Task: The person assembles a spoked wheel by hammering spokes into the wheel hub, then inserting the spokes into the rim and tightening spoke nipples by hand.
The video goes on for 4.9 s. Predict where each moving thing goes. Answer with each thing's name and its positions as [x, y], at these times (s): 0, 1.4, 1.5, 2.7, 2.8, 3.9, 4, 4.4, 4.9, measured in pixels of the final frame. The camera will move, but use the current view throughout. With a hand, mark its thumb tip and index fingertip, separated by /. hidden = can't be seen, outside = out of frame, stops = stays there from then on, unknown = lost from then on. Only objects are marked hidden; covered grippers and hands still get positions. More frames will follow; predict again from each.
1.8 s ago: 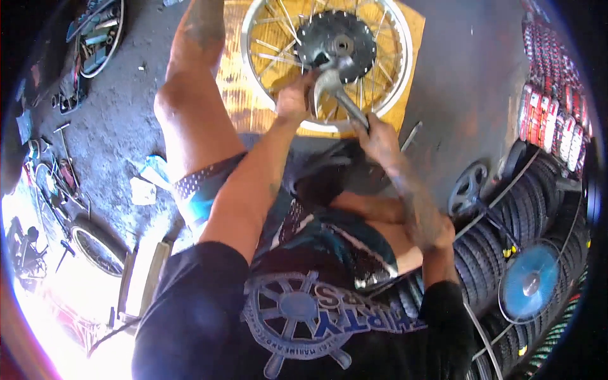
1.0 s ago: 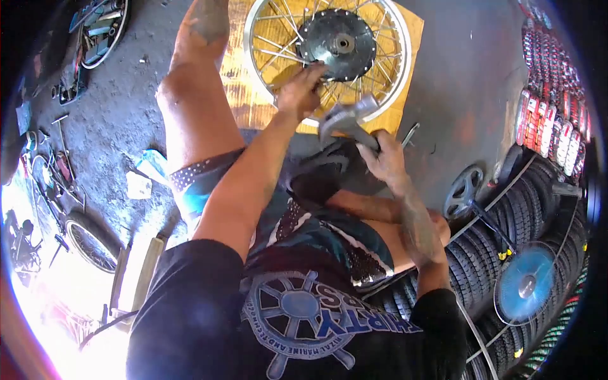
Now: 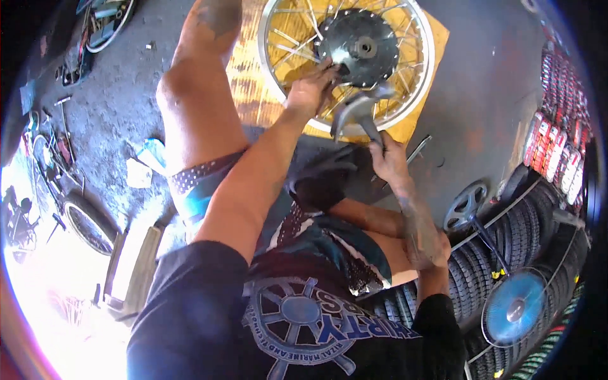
silver spoked wheel with black hub: [355, 47] [355, 47] [355, 47] [374, 50] [387, 50] [374, 151] [405, 236] [402, 231] [393, 183]
claw hammer: [366, 118] [416, 122] [446, 144] [396, 179] stops
left hand: [330, 83]/[336, 69] [320, 75]/[329, 53] [303, 64]/[305, 42] [252, 16]/[249, 13] [245, 5]/[243, 2] [127, 142]/[120, 64] [123, 145]/[115, 74] [130, 164]/[118, 94] [154, 186]/[135, 108]
right hand: [364, 137]/[372, 132] [428, 157]/[434, 157] [444, 174]/[447, 175] [455, 96]/[455, 89] [470, 101]/[470, 92] [437, 326]/[485, 282] [414, 316]/[463, 286] [409, 281]/[460, 254] [478, 275]/[515, 235]

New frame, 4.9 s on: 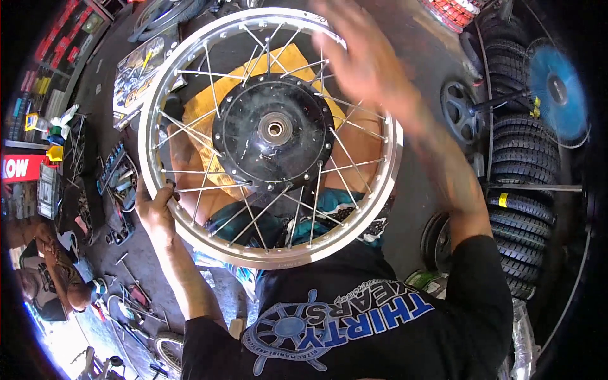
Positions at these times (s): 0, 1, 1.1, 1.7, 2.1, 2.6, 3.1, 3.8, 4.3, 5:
silver spoked wheel with black hub: [273, 133] [284, 133] [279, 134] [238, 154] [257, 159] [261, 154] [261, 154] [261, 154] [257, 159] [261, 155]
handful of small metal spoke nipples: hidden hidden hidden hidden hidden hidden hidden [358, 129] [371, 74] hidden
left hand: [167, 184]/[156, 166] [183, 179]/[175, 163] [186, 180]/[179, 165] [137, 157]/[139, 141] [164, 124]/[161, 112] [180, 208]/[175, 213] [189, 211]/[184, 216] [294, 106]/[292, 92] [299, 101]/[301, 98] [289, 74]/[283, 78]
right hand: [292, 94]/[285, 64] [278, 69]/[277, 46] [329, 21]/[331, 13] [324, 110]/[329, 94] [354, 169]/[356, 156] [435, 106]/[439, 88] [408, 110]/[407, 91] [372, 113]/[346, 110] [371, 65]/[365, 70] [300, 59]/[294, 58]

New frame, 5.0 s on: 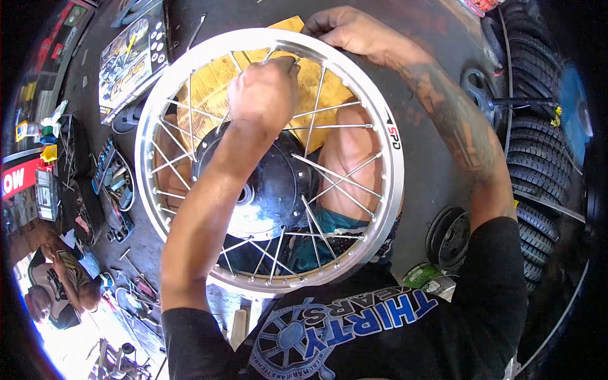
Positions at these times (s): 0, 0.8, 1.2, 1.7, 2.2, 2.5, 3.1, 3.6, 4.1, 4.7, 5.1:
silver spoked wheel with black hub: [260, 176] [259, 174] [257, 174] [257, 173] [256, 171] [257, 169] [259, 169] [250, 168] stops
left hand: [294, 69]/[286, 72] [295, 63]/[288, 57] [298, 64]/[288, 58] [295, 62]/[285, 56] [295, 73]/[289, 66] [120, 86]/[120, 73] [191, 90]/[213, 86] [82, 90]/[81, 92] [215, 75]/[206, 73] [213, 85]/[207, 87] [211, 80]/[206, 81]
right hand: [310, 49]/[301, 45] [309, 51]/[300, 44] [312, 50]/[299, 40] [311, 53]/[296, 41] [311, 47]/[301, 37] [298, 8]/[297, 16] [209, 55]/[205, 58] [233, 60]/[227, 71] [240, 58]/[235, 60] [213, 40]/[209, 39] [217, 49]/[204, 51]

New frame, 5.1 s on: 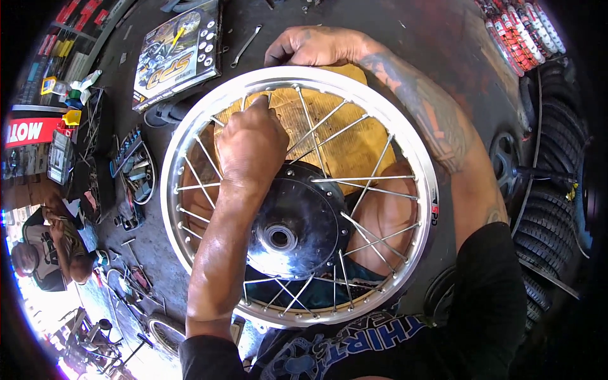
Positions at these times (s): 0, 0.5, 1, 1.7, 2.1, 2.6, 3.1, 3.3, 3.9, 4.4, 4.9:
left hand: [270, 114]/[263, 112] [266, 111]/[263, 108] [272, 104]/[261, 97] [273, 97]/[259, 94] [271, 103]/[258, 100] [275, 102]/[259, 98] [275, 102]/[258, 101] [273, 100]/[257, 99] [199, 135]/[172, 119] [269, 107]/[258, 106] [272, 109]/[263, 106]
right hand: [283, 82]/[267, 78] [277, 82]/[265, 76] [273, 83]/[259, 76] [277, 82]/[256, 74] [278, 83]/[256, 76] [278, 83]/[260, 75] [278, 84]/[259, 77] [277, 84]/[257, 77] [288, 72]/[285, 69] [276, 79]/[270, 75] [284, 71]/[272, 65]

